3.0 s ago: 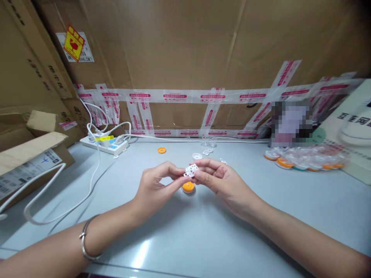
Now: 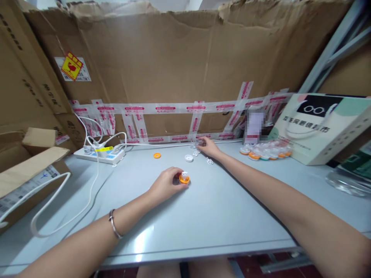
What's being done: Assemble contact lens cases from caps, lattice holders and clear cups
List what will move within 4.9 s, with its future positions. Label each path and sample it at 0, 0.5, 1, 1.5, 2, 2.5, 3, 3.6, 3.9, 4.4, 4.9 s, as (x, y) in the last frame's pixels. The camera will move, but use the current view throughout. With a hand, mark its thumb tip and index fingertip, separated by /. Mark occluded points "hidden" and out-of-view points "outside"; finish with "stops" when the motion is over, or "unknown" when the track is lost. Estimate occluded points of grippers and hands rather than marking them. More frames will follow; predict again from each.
orange cap with white base: (184, 180) (186, 181) (186, 183) (185, 181) (186, 171) (190, 174) (190, 175) (188, 173) (185, 173) (236, 152) (241, 153)
white lattice holder: (185, 175) (185, 174) (187, 177) (187, 177) (190, 164) (194, 166) (198, 169) (192, 166) (189, 165) (240, 147) (244, 148)
clear plastic cup: (201, 143) (191, 166) (188, 176) (188, 177) (191, 163) (195, 165) (198, 168) (192, 164) (190, 164) (240, 146) (245, 147)
left hand: (187, 186)/(185, 177) (188, 186)/(187, 173) (189, 187)/(188, 174) (189, 187)/(187, 173) (190, 173)/(184, 165) (192, 177)/(188, 172) (197, 182)/(189, 177) (193, 176)/(184, 174) (192, 176)/(180, 172) (154, 147)/(153, 143) (132, 155)/(137, 155)
right hand: (196, 146)/(199, 139) (188, 174)/(188, 163) (188, 182)/(186, 172) (188, 183)/(186, 177) (191, 166)/(191, 160) (195, 169)/(190, 160) (192, 172)/(197, 167) (190, 169)/(193, 162) (186, 170)/(186, 161) (237, 146)/(239, 145) (240, 149)/(245, 144)

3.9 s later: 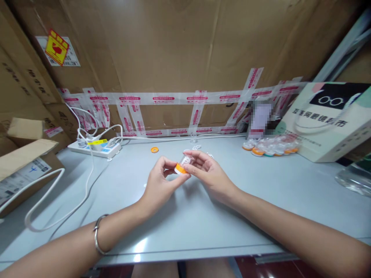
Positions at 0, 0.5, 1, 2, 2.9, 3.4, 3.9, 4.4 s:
orange cap with white base: (180, 170) (238, 147) (243, 148) stops
white lattice holder: (186, 161) (242, 141) (247, 142) hidden hidden hidden hidden hidden
clear plastic cup: (187, 160) (243, 141) (248, 142) hidden (246, 143) stops
orange cap: (154, 150) (154, 150) (154, 150) (154, 150) (155, 150) (159, 152) (186, 171) (183, 174)
left hand: (188, 173)/(176, 168) (148, 141)/(147, 136) (127, 149)/(132, 149) unknown
right hand: (183, 166)/(183, 156) (240, 141)/(242, 139) (243, 143)/(248, 138) (233, 135)/(235, 131) (202, 153)/(199, 151) (202, 154)/(199, 151) (196, 166)/(191, 163) (192, 173)/(188, 169)

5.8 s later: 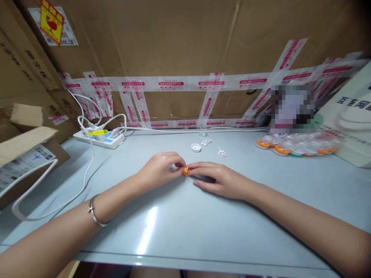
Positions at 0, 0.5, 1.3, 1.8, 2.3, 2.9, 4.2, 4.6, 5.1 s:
tiny white disc: hidden hidden hidden hidden hidden hidden (149, 180) (151, 183) (176, 168)
left hand: (182, 169)/(185, 171) (186, 168)/(188, 171) (184, 173)/(187, 174) (178, 174)/(186, 173) (179, 177)/(186, 173) (179, 176)/(189, 173) (146, 181)/(147, 180) (149, 183)/(149, 182) (172, 168)/(178, 172)
right hand: (196, 183)/(185, 177) (196, 183)/(185, 179) (197, 184)/(185, 178) (198, 186)/(183, 174) (199, 186)/(185, 169) (198, 186)/(183, 169) (197, 173)/(191, 166) (191, 175)/(184, 166) (190, 176)/(185, 163)

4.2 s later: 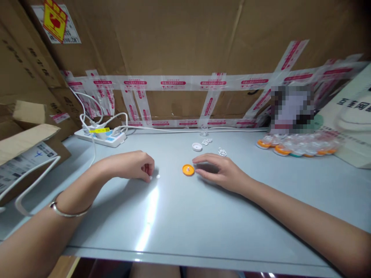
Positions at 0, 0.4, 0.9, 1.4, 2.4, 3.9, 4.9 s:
tiny white disc: (151, 178) (152, 181) (178, 166) (189, 169) (190, 170) (186, 163) (186, 163)
tiny white disc: (158, 177) (158, 177) hidden hidden (161, 176) (192, 163) (191, 164)
left hand: (148, 179)/(149, 178) (151, 181)/(151, 181) (174, 167)/(179, 170) (182, 168)/(189, 174) (160, 176)/(159, 176) (191, 169)/(190, 161) (191, 168)/(191, 163)
right hand: (199, 172)/(192, 165) (192, 174)/(186, 165) (191, 175)/(187, 162) (192, 176)/(189, 161) (203, 167)/(196, 159) (197, 164)/(193, 164) (197, 167)/(191, 167)

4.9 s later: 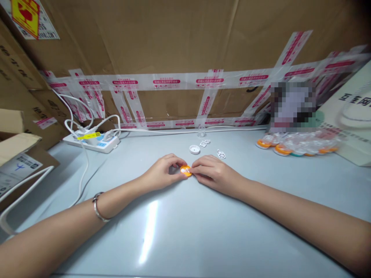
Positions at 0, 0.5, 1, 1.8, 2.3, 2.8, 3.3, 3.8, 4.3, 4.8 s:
white round cap: (194, 149) (194, 149) (194, 148) (176, 163) (178, 164) (182, 167) (188, 170) stops
left hand: (189, 176)/(189, 169) (188, 177)/(188, 167) (199, 155)/(200, 144) (176, 163)/(181, 158) (179, 168)/(183, 159) (183, 170)/(185, 164) (188, 175)/(190, 168) (189, 176)/(191, 170) stops
right hand: (195, 174)/(189, 174) (197, 172)/(190, 172) (213, 149)/(209, 150) (190, 181)/(187, 165) (189, 176)/(186, 168) (189, 177)/(188, 169) (189, 178)/(186, 171) (188, 179)/(185, 170) (191, 178)/(188, 171) (202, 159)/(198, 154)

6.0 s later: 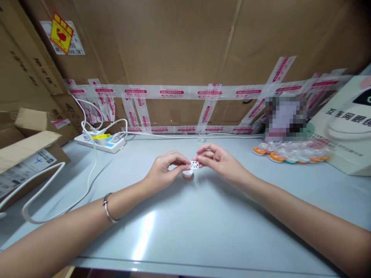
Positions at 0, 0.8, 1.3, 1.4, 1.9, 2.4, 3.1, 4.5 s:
white lattice holder with stem: (195, 164) (190, 158) (196, 163) (196, 165) (196, 162) (196, 163) (195, 164) (197, 166)
white lattice flap: hidden (202, 156) (205, 163) (204, 167) (204, 161) (202, 162) (200, 164) (199, 165)
left hand: (190, 167)/(191, 167) (186, 162)/(186, 161) (192, 169)/(192, 167) (193, 169)/(192, 168) (192, 166)/(191, 167) (193, 166)/(191, 167) (193, 167)/(191, 169) (195, 170)/(194, 165)
right hand: (199, 155)/(201, 152) (204, 158)/(202, 159) (203, 169)/(199, 160) (201, 174)/(198, 164) (200, 166)/(197, 157) (201, 166)/(196, 159) (200, 168)/(195, 164) (204, 170)/(196, 173)

